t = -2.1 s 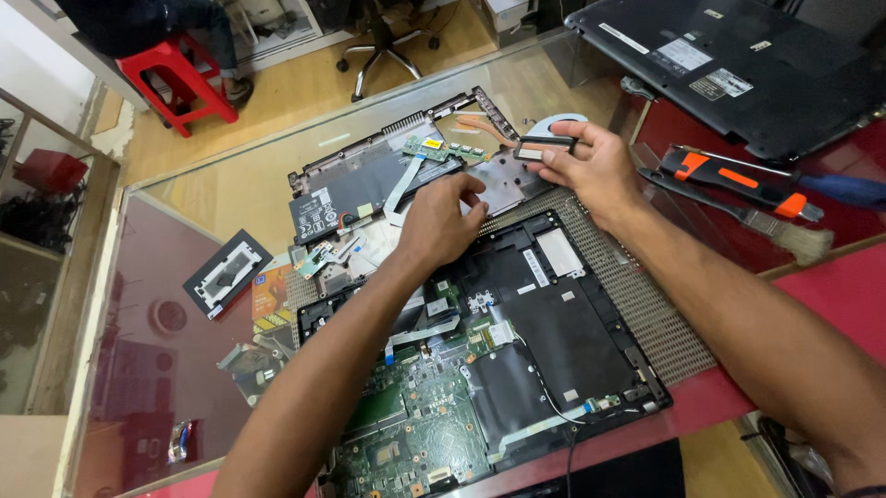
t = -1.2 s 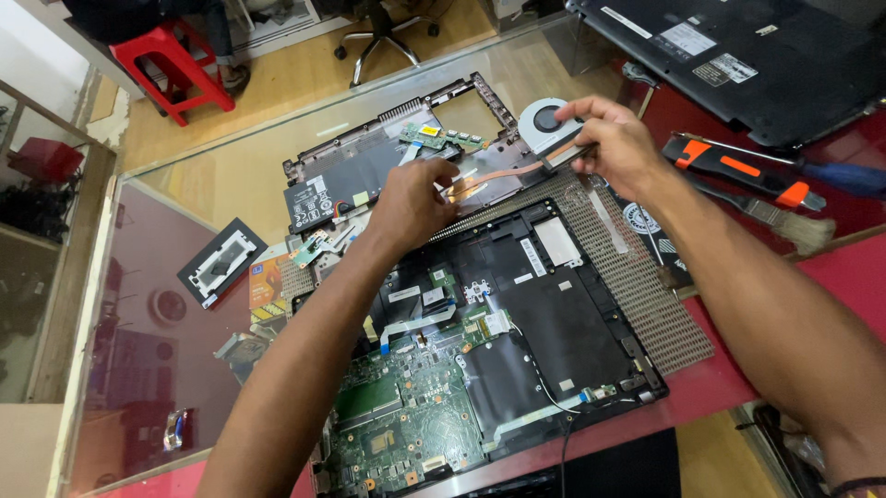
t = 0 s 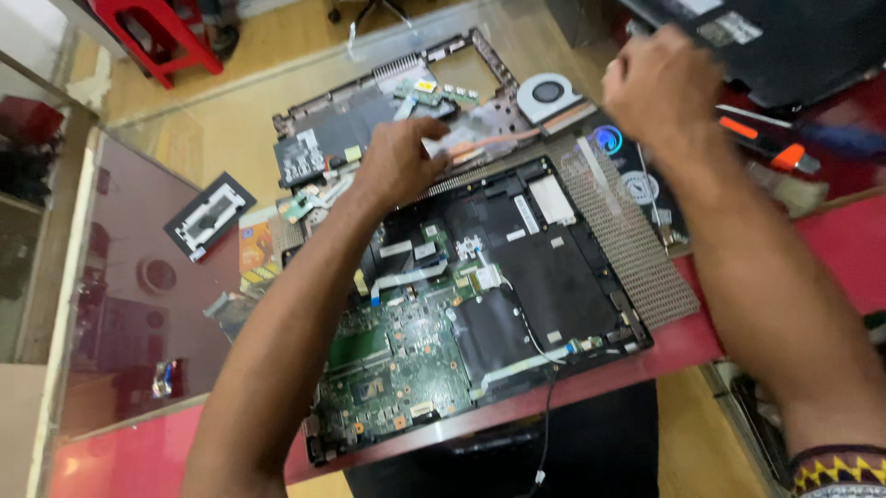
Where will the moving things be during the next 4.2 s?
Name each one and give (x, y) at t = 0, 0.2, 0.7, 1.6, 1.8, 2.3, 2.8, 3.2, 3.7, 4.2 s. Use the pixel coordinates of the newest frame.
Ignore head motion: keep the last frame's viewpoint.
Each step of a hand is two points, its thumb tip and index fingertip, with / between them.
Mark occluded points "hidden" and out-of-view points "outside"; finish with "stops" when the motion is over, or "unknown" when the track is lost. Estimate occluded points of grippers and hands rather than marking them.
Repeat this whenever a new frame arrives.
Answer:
black precision screwdriver with blue cap: (647, 177) (647, 177) (609, 172) (663, 132) (566, 158) (401, 196) (397, 193) (398, 190) (377, 194) (397, 189)
left hand: (451, 165)/(451, 144) (429, 144)/(445, 143) (469, 315)/(463, 262) (470, 222)/(481, 207) (520, 225)/(531, 180) (505, 243)/(500, 258) (495, 245)/(501, 259) (493, 247)/(511, 252) (499, 248)/(522, 228) (496, 245)/(513, 245)
right hand: (617, 67)/(636, 72) (606, 130)/(637, 132) (612, 158)/(630, 147) (678, 71)/(686, 107) (594, 81)/(599, 105) (484, 194)/(524, 168) (476, 202)/(524, 176) (478, 207)/(532, 175) (485, 199)/(511, 170) (492, 196)/(520, 161)

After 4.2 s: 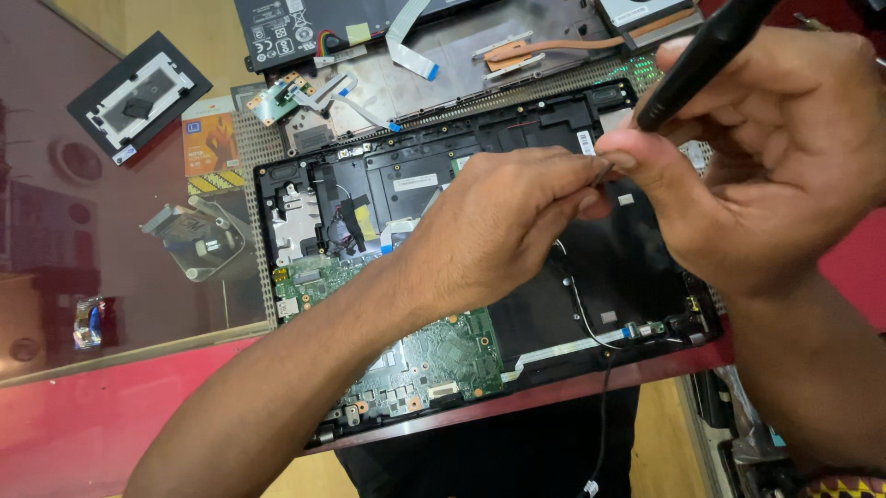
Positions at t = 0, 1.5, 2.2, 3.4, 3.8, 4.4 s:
black precision screwdriver with blue cap: (664, 100) (664, 99) (724, 75) (687, 108) (714, 111) (759, 42)
left hand: (590, 201)/(609, 203) (592, 205)/(620, 179) (620, 215)/(617, 177) (591, 213)/(590, 209) (600, 222)/(604, 209) (745, 85)/(759, 59)
right hand: (600, 127)/(660, 77) (619, 129)/(688, 67) (718, 72)/outside (622, 131)/(725, 44) (764, 14)/outside outside

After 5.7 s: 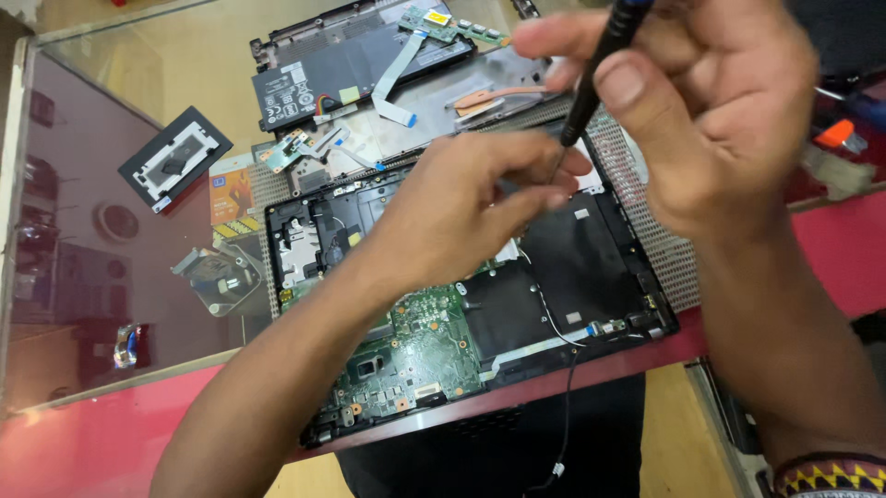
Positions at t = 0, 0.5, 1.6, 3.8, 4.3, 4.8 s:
black precision screwdriver with blue cap: (580, 113) (578, 111) (604, 118) (729, 101) (669, 133) (667, 140)
left hand: (570, 202)/(570, 202) (571, 199)/(529, 189) (504, 226)/(525, 221) (601, 128)/(596, 138) (595, 125)/(582, 132) (556, 153)/(540, 188)
right hand: (608, 68)/(594, 8) (528, 167)/(562, 112) (556, 146)/(562, 88) (702, 35)/(733, 81) (636, 138)/(667, 134) (640, 142)/(665, 151)

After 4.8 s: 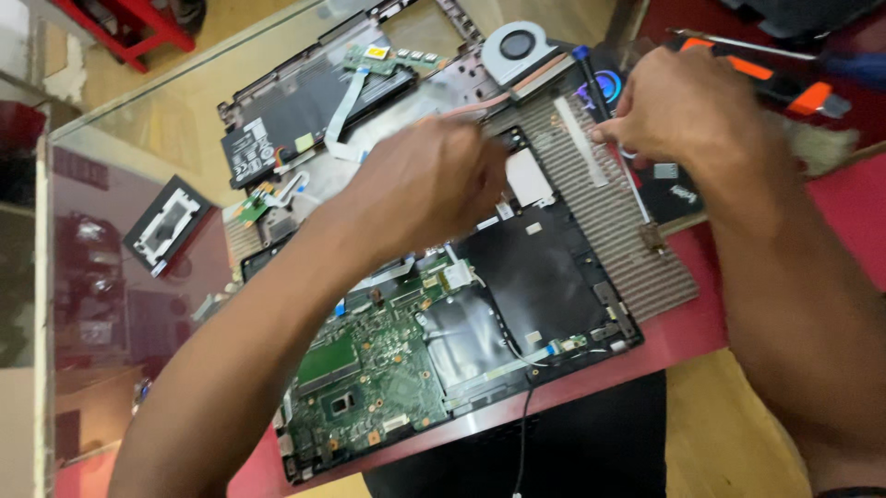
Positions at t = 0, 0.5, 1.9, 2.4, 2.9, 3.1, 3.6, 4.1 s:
black precision screwdriver with blue cap: (612, 138) (606, 132) (542, 163) stops
left hand: (484, 177)/(473, 214) (460, 295)/(452, 269) (442, 314)/(434, 283) (441, 315)/(434, 291) (445, 313)/(443, 264) (444, 310)/(454, 272) (441, 304)/(456, 287) (441, 301)/(452, 286)
right hand: (592, 142)/(623, 145) (585, 103)/(622, 96) (461, 301)/(453, 275) (462, 295)/(454, 272) (469, 278)/(452, 271) (539, 133)/(526, 131) (549, 144)/(554, 134) (566, 134)/(567, 129)

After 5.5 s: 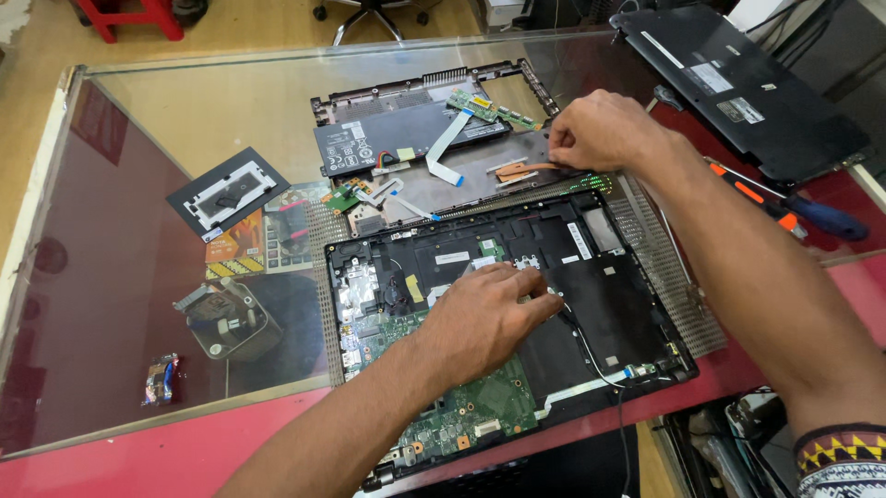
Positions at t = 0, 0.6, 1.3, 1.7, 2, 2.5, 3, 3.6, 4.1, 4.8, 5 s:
small wireless card with antenna wires: hidden hidden hidden (571, 299) (577, 292) (583, 294) (565, 303) (568, 305) (629, 341) (664, 421) (677, 449)
black cable with white connector: (624, 450) (624, 450) (624, 450) (624, 450) (624, 450) (624, 450) (624, 450) (624, 450) (624, 450) (624, 450) (629, 467)
left hand: (536, 315)/(554, 306) (534, 318)/(555, 308) (548, 317)/(562, 309) (568, 322)/(578, 310) (548, 291)/(565, 277) (544, 319)/(573, 309) (564, 335)/(567, 322) (562, 323)/(567, 325) (594, 358)/(582, 320) (582, 332)/(578, 319) (581, 333)/(578, 322)
right hand: (554, 165)/(558, 164) (560, 160)/(560, 167) (594, 197)/(591, 196) (577, 318)/(564, 307) (586, 310)/(584, 304) (587, 307)/(578, 299) (601, 307)/(574, 290) (585, 319)/(571, 308) (641, 364)/(622, 361) (650, 427)/(630, 399) (632, 420)/(633, 429)

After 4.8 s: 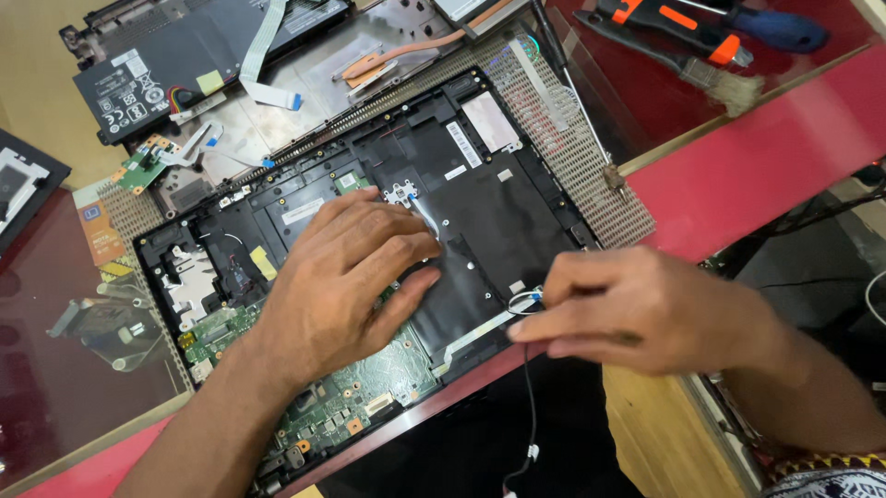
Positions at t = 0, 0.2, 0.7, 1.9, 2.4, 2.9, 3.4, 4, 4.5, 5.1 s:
small wireless card with antenna wires: (557, 359) (576, 386) (678, 307) hidden hidden hidden hidden hidden (709, 334) (706, 344)
black cable with white connector: (532, 398) (533, 409) (645, 303) hidden (542, 411) (538, 419) (535, 421) (611, 362) (678, 309) (674, 321)
left hand: (442, 280)/(437, 263) (441, 281)/(439, 265) (440, 286)/(443, 259) (549, 405)/(551, 410) (528, 389)/(536, 368) (539, 357)/(532, 336) (523, 357)/(524, 340) (605, 384)/(610, 384) (502, 330)/(503, 312) (495, 337)/(495, 339)
right hand: (552, 360)/(520, 339) (530, 359)/(527, 373) (621, 341)/(616, 325) (558, 298)/(552, 302) (564, 291)/(562, 292) (574, 272)/(555, 297) (546, 359)/(548, 315) (553, 361)/(501, 309) (588, 330)/(571, 316) (583, 338)/(577, 327)

